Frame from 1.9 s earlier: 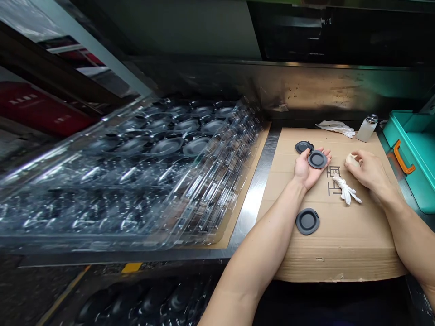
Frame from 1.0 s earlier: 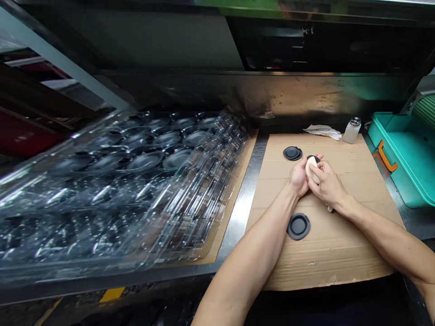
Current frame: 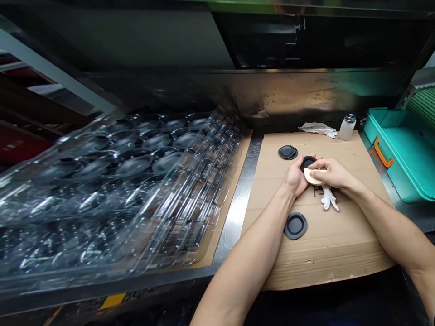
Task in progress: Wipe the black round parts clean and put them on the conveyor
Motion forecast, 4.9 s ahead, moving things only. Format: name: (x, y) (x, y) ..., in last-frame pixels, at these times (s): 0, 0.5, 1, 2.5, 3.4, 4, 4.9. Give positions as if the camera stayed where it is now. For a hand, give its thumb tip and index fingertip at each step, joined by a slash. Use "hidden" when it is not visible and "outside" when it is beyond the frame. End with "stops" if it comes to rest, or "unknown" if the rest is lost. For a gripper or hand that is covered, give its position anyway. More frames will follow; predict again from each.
cream half-round sponge: (311, 176) (314, 155) (315, 153) (312, 176) (336, 158) (349, 160) (349, 160)
white wiping cloth: (329, 198) (329, 198) (329, 198) (329, 198) (329, 198) (316, 163) (314, 156)
right hand: (313, 173)/(308, 169) (312, 161)/(313, 155) (312, 162)/(314, 158) (314, 169)/(312, 169) (336, 154)/(337, 153) (317, 165)/(315, 166) (313, 159)/(313, 162)

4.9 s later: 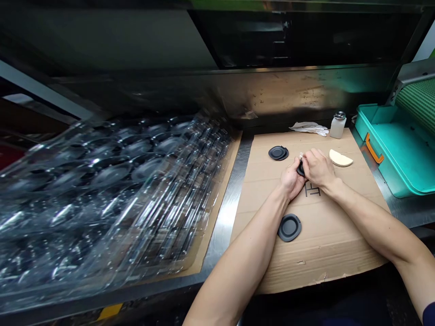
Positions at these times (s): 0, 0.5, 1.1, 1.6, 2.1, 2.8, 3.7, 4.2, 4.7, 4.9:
black round plastic cap: (301, 169) (301, 168) (305, 168) (304, 168) (302, 165) (296, 163) (294, 164) (293, 163) (300, 166) (293, 160)
cream half-round sponge: (341, 158) (341, 158) (341, 158) (341, 158) (341, 158) (321, 154) (323, 158) (338, 159) (334, 158) (333, 158)
white wiping cloth: (302, 156) (306, 162) (309, 162) (311, 158) (309, 191) (323, 192) (323, 192) (316, 174) (324, 155) (322, 174)
left hand: (298, 158)/(304, 157) (298, 158)/(307, 158) (302, 157)/(309, 159) (299, 157)/(308, 158) (298, 157)/(305, 159) (287, 155)/(299, 154) (284, 156)/(297, 153) (283, 155)/(294, 151) (292, 156)/(303, 154) (283, 154)/(296, 150)
right hand: (304, 159)/(304, 162) (306, 166)/(304, 166) (311, 165)/(311, 169) (311, 160)/(311, 161) (306, 171)/(303, 175) (319, 162)/(318, 156) (320, 162)/(321, 160) (308, 170)/(311, 172) (323, 156)/(324, 159) (317, 164)/(319, 169)

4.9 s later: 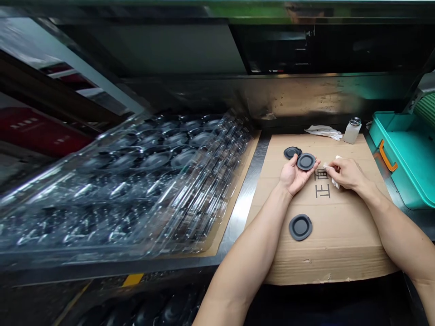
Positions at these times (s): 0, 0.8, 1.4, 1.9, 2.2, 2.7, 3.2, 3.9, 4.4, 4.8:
black round plastic cap: (306, 161) (305, 157) (313, 162) (308, 172) (289, 200) (304, 225) (280, 180) hidden hidden (279, 182)
black round plastic cap: (300, 227) (300, 227) (300, 227) (300, 227) (300, 227) (300, 227) (278, 184) hidden hidden hidden
black round plastic cap: hidden hidden hidden hidden hidden hidden hidden outside outside (307, 161)
left hand: (297, 154)/(310, 151) (312, 156)/(305, 147) (323, 162)/(310, 143) (316, 165)/(311, 169) (301, 190)/(294, 186) (312, 226)/(304, 213) (290, 188)/(283, 174) (404, 133)/(403, 121) outside (294, 142)/(309, 154)
right hand: (328, 167)/(330, 172) (335, 164)/(338, 157) (334, 164)/(338, 157) (334, 165)/(338, 157) (333, 165)/(337, 156) (333, 166)/(336, 158) (332, 167)/(336, 159) (334, 167)/(335, 163) (335, 169)/(335, 157) (322, 176)/(323, 171)

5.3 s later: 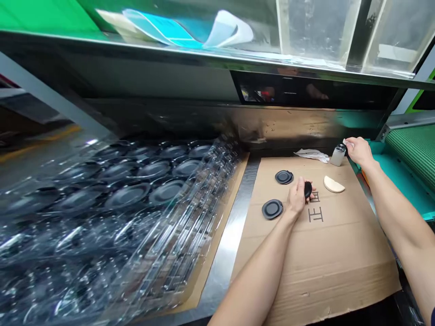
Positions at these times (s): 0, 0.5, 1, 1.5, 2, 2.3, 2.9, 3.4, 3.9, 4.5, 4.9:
white wiping cloth: (345, 142) (342, 146) (318, 168) (308, 190) (305, 187) (306, 191) (305, 187) (309, 184) (310, 195) (312, 182) (319, 182)
left hand: (303, 175)/(312, 183) (298, 173)/(310, 181) (292, 176)/(305, 175) (300, 179)/(311, 177) (304, 180)/(312, 182) (302, 181)/(312, 180) (303, 179)/(316, 181) (303, 179)/(316, 179) (303, 178)/(314, 176) (308, 182)/(316, 183) (307, 182)/(316, 183)
right hand: (348, 144)/(345, 142) (346, 145)/(344, 144) (321, 171)/(318, 168) (309, 193)/(306, 192) (310, 189)/(307, 189) (311, 192)/(308, 194) (308, 189)/(304, 190) (311, 187)/(308, 188) (308, 192)/(308, 197) (315, 185)/(313, 188) (320, 185)/(319, 188)

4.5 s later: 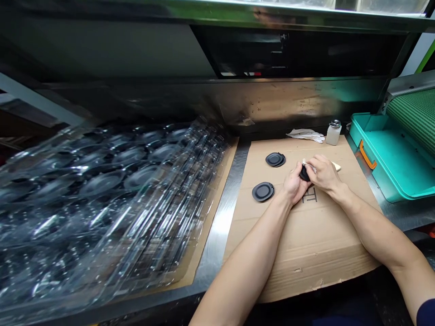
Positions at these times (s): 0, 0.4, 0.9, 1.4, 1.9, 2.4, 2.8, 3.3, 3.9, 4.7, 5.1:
white wiping cloth: (304, 162) (312, 162) (308, 165) (308, 165) (298, 171) (299, 166) (297, 169) (310, 160) (311, 164) (311, 165) (304, 171)
left hand: (300, 162)/(309, 162) (299, 162)/(309, 162) (295, 161)/(304, 161) (291, 161)/(302, 159) (296, 162)/(306, 161) (296, 158)/(309, 163) (297, 160)/(309, 162) (293, 161)/(304, 161) (306, 162)/(313, 166) (299, 162)/(308, 163) (290, 161)/(299, 158)
right hand: (307, 165)/(307, 168) (314, 165)/(314, 168) (311, 168)/(311, 171) (309, 168)/(308, 171) (304, 172)/(303, 174) (302, 169)/(299, 171) (301, 173)/(299, 175) (312, 164)/(312, 165) (311, 166)/(310, 169) (314, 167)/(312, 170) (306, 176)/(305, 180)

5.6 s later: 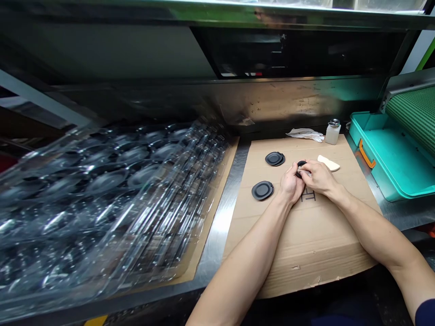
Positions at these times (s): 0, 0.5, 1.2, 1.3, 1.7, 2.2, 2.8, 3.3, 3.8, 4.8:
cream half-round sponge: (329, 163) (329, 163) (329, 163) (329, 163) (329, 163) (329, 163) (329, 163) (329, 163) (316, 167) (292, 174)
white wiping cloth: (299, 173) (302, 165) (309, 157) (306, 158) (297, 166) (296, 175) (304, 164) (296, 173) (313, 162) hidden
left hand: (297, 162)/(305, 161) (298, 162)/(306, 161) (290, 162)/(299, 159) (292, 163)/(299, 159) (297, 160)/(305, 161) (292, 161)/(303, 158) (288, 160)/(299, 155) (296, 162)/(306, 156) (294, 162)/(303, 158) (288, 161)/(298, 156)
right hand: (303, 171)/(301, 174) (302, 168)/(301, 171) (311, 161)/(309, 161) (309, 163)/(306, 162) (301, 169)/(296, 168) (302, 179)/(298, 179) (307, 167)/(305, 166) (302, 175)/(298, 175) (316, 163)/(314, 164) (302, 176)/(298, 174)

